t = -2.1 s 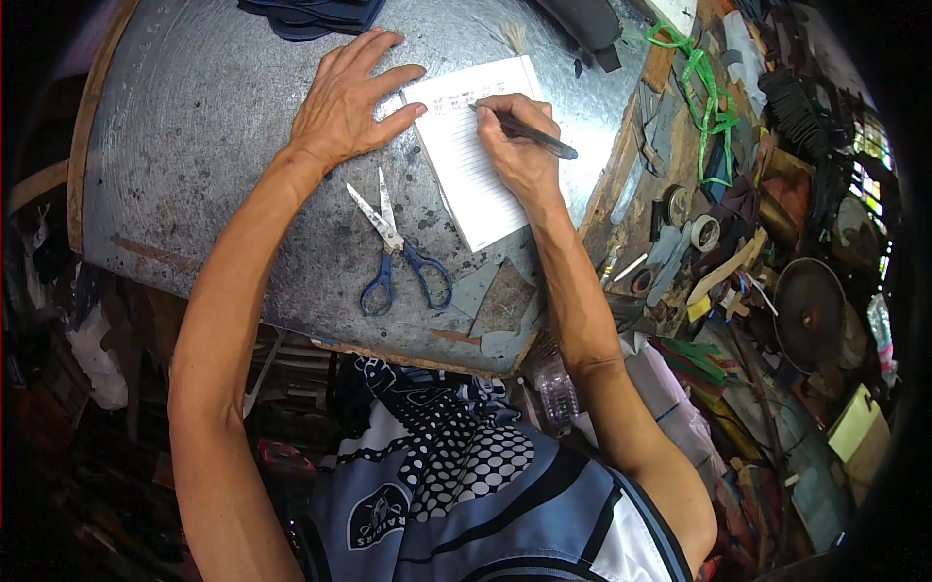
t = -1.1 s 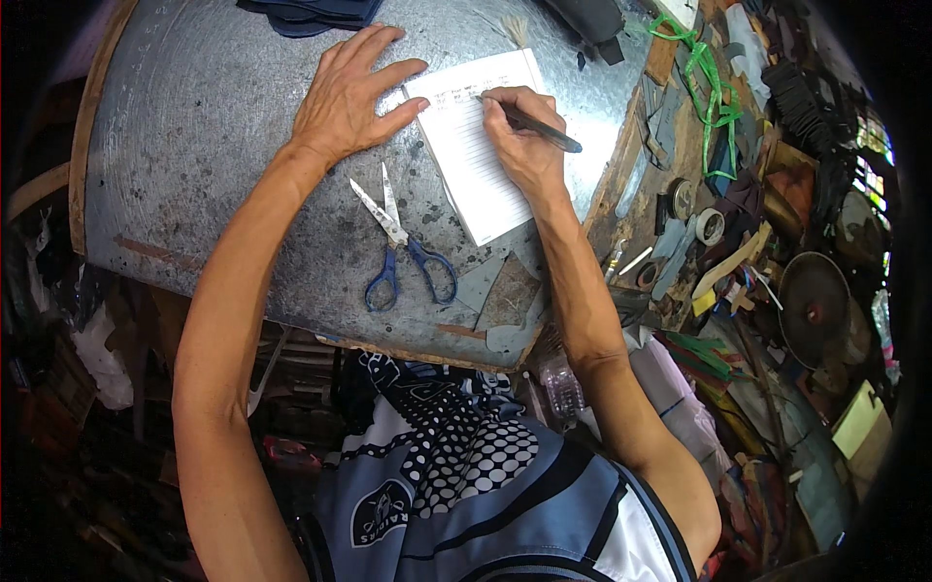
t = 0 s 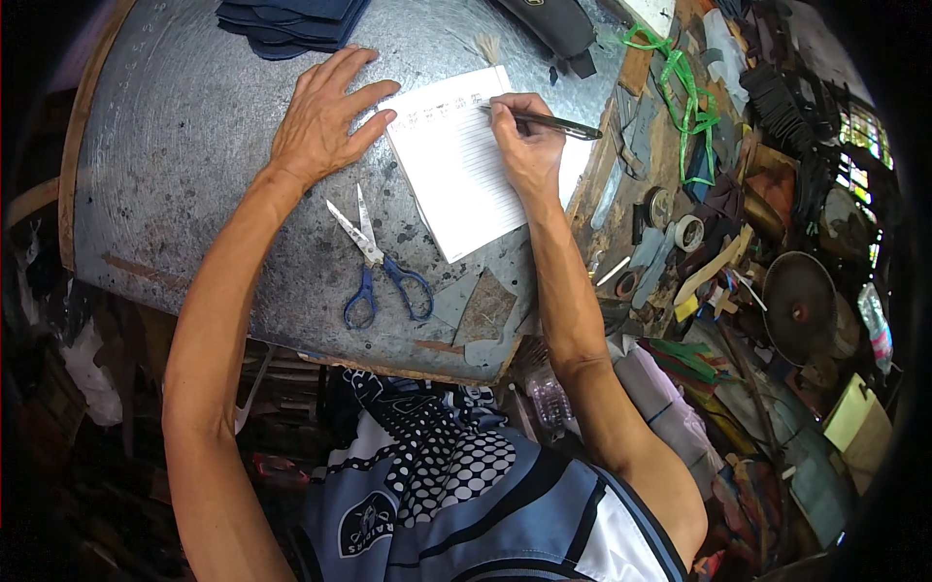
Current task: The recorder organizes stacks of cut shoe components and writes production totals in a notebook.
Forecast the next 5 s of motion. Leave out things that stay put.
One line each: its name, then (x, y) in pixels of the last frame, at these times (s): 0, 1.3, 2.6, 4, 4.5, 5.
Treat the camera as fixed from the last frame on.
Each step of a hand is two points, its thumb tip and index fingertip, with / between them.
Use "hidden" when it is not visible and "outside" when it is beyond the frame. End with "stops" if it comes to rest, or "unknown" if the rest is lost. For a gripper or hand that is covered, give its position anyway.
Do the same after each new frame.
black pen: (545, 122) (522, 131) stops
right hand: (495, 107)/(494, 103) (482, 120)/(483, 121) (483, 107)/(483, 109) stops

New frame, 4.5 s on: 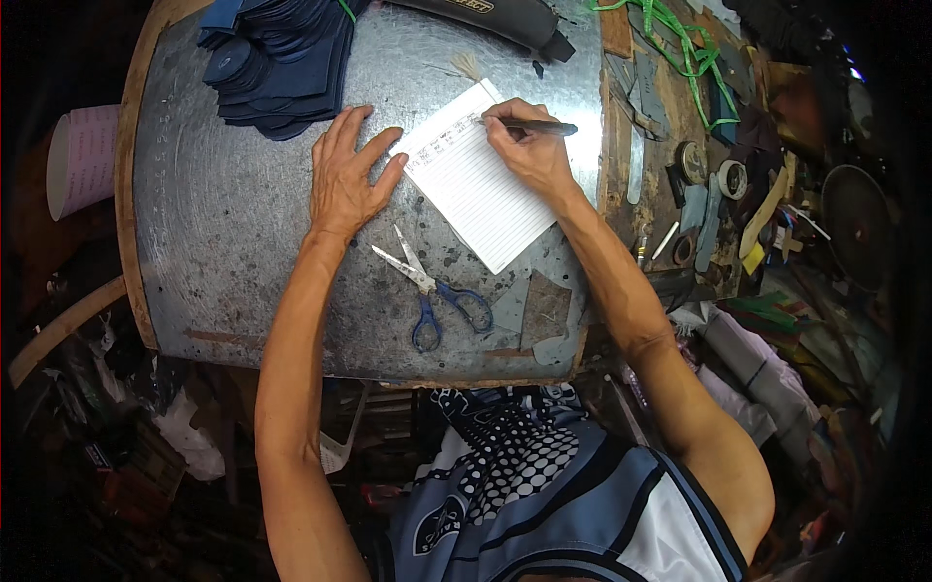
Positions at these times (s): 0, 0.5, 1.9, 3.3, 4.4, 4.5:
black pen: (530, 125) (529, 126) (516, 147) outside outside outside
right hand: (486, 124)/(490, 123) (487, 124)/(488, 122) (485, 131)/(479, 118) outside outside outside

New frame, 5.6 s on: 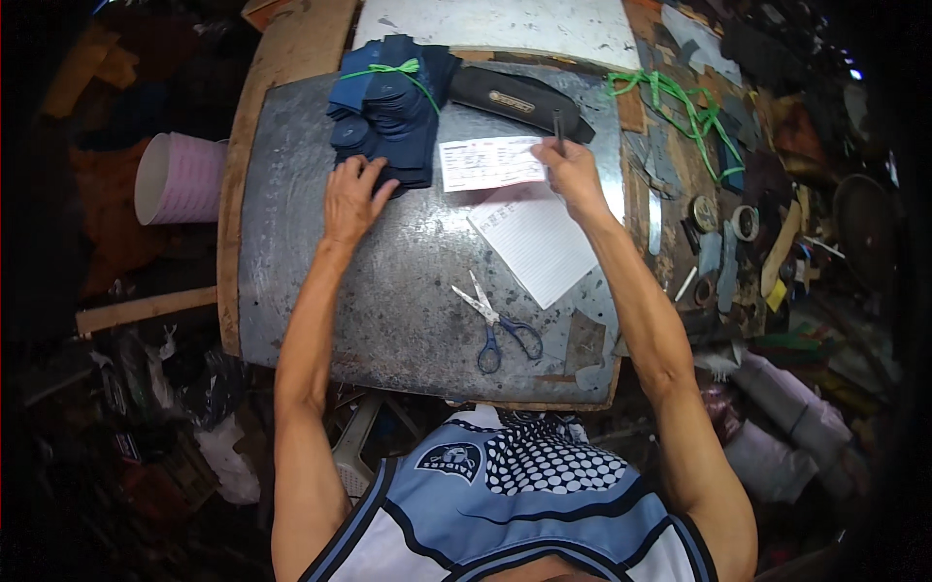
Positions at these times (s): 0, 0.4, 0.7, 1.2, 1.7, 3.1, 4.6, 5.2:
black pen: (559, 138) (560, 139) (558, 137) (506, 139) (466, 126) (460, 122) (562, 192) (560, 197)
white printed paper slip: (492, 163) (488, 166) (485, 165) (444, 174) (406, 154) (403, 154) (406, 172) (406, 172)
left hand: (394, 183)/(382, 162) (390, 174)/(385, 154) (387, 169)/(384, 152) (376, 151)/(373, 139) (375, 147)/(370, 138) (378, 149)/(373, 141) (495, 209)/(480, 188) unknown
right hand: (534, 147)/(534, 150) (531, 151)/(533, 153) (530, 150)/(530, 153) (487, 158)/(488, 161) (448, 144)/(445, 149) (441, 139)/(437, 144) (531, 199)/(530, 197) (529, 203)/(529, 201)

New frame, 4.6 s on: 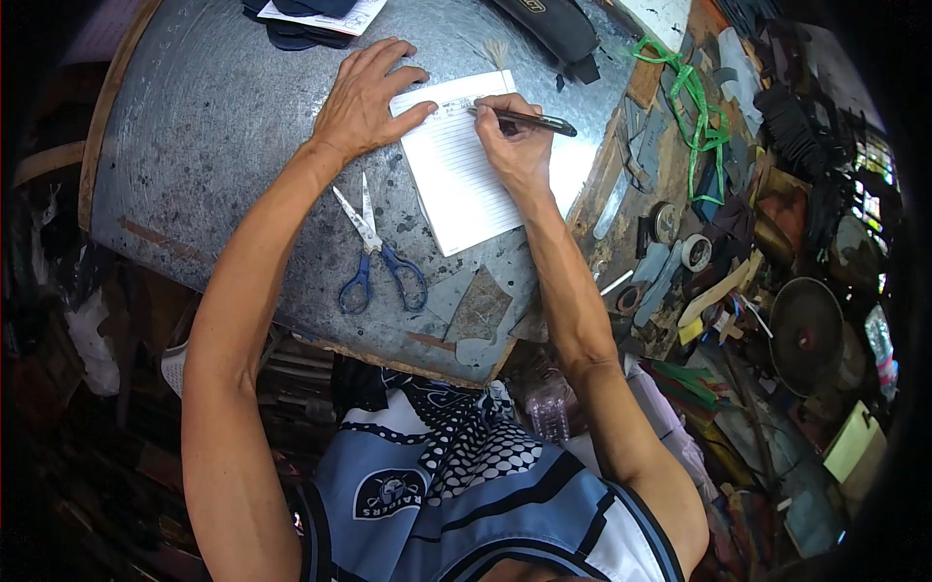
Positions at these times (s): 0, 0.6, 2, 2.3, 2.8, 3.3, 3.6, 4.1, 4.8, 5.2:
black pen: (524, 119) (519, 123) (523, 123) (523, 123) (523, 124) (579, 135) (542, 245) (466, 270) (533, 231) (524, 207)
white lined notebook: (469, 163) (469, 163) (469, 163) (469, 163) (469, 163) (469, 163) (469, 163) (469, 163) (476, 146) (473, 141)
right hand: (480, 111)/(479, 109) (475, 115)/(476, 113) (479, 114)/(480, 112) (480, 116)/(481, 114) (481, 115)/(483, 112) (535, 114)/(531, 106) (540, 208)/(547, 185) (450, 271)/(456, 254) (504, 212)/(502, 217) (495, 197)/(503, 205)

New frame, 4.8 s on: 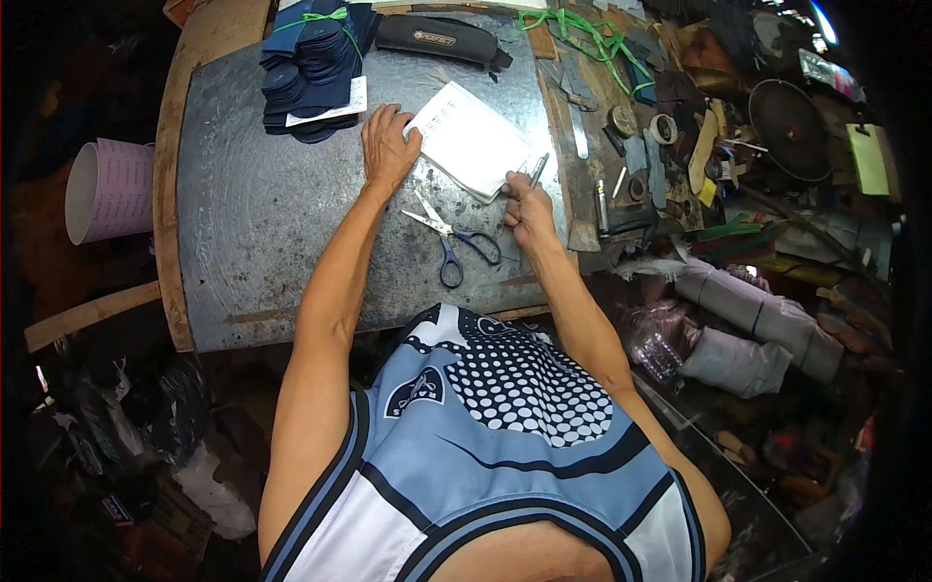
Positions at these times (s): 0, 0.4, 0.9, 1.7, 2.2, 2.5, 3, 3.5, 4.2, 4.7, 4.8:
black pen: (536, 175) (520, 163) (545, 189) (586, 209) (578, 208) (578, 216) (582, 216) (585, 220) (577, 220) (580, 215) (580, 212)
white lined notebook: (469, 140) (466, 137) (483, 147) (496, 191) (498, 213) (500, 217) (506, 218) (508, 220) (510, 220) (516, 211) (510, 208)
left hand: (414, 130)/(408, 116) (413, 127)/(406, 109) (421, 138)/(404, 129) (462, 187)/(461, 152) (464, 197)/(463, 168) (468, 200)/(467, 171) (455, 186)/(470, 173) (451, 182)/(475, 178) (488, 213)/(481, 181) (487, 205)/(479, 177) (487, 203)/(478, 174)
right hand: (511, 174)/(512, 179) (499, 167)/(508, 170) (513, 200)/(522, 193) (565, 207)/(560, 186) (552, 214)/(541, 194) (553, 219)/(542, 197) (556, 221)/(549, 198) (560, 222)/(550, 201) (554, 223)/(547, 208) (561, 218)/(555, 207) (562, 218)/(558, 207)

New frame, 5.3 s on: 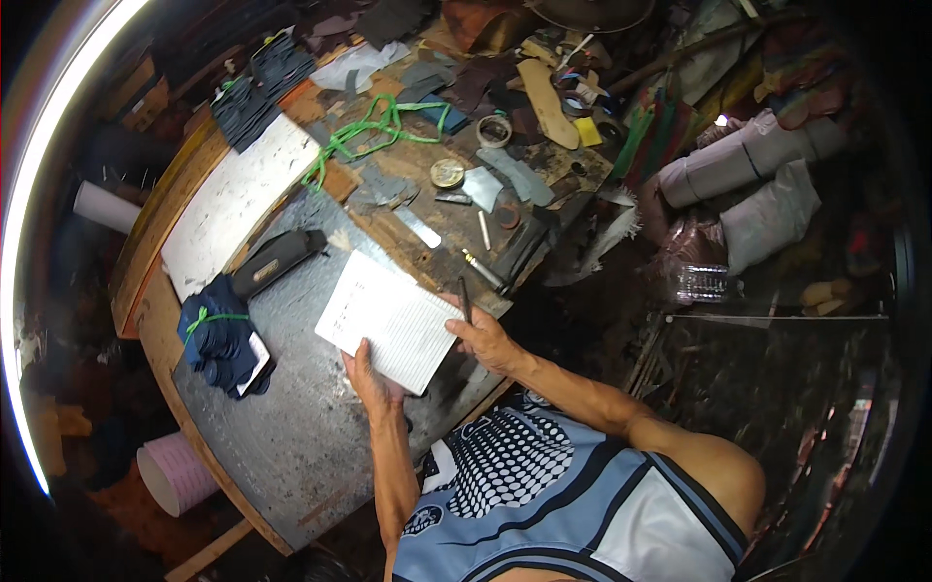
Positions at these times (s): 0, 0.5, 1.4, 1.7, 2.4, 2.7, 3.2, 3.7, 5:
black pen: (465, 303) (550, 161) (418, 238) (438, 225) (428, 230) (428, 230) (428, 230) (428, 230) hidden
white lined notebook: (387, 322) (484, 145) (517, 60) stops
white printed paper slip: (258, 364) (258, 364) (258, 364) (258, 364) (259, 371) (272, 354) (271, 350) (317, 229) (308, 160)
bundle of blue shoe pieces tied with green string: (223, 338) (223, 338) (223, 338) (223, 338) (232, 342) (237, 332) (224, 338) (242, 250) (270, 163)
left hand: (368, 340)/(353, 322) (402, 336)/(375, 325) (399, 329)/(376, 324) (262, 393)/(255, 390) (199, 359)/(215, 360) (210, 339)/(234, 346) (243, 371)/(258, 355) (268, 369)/(266, 338) (335, 297)/(326, 286)
right hand: (449, 320)/(436, 299) (528, 161)/(527, 150) (426, 244)/(422, 235) (447, 232)/(443, 218) (271, 349)/(277, 349) (270, 332)/(279, 333) (265, 340)/(274, 330) (312, 281)/(307, 268) (396, 400)/(378, 382)

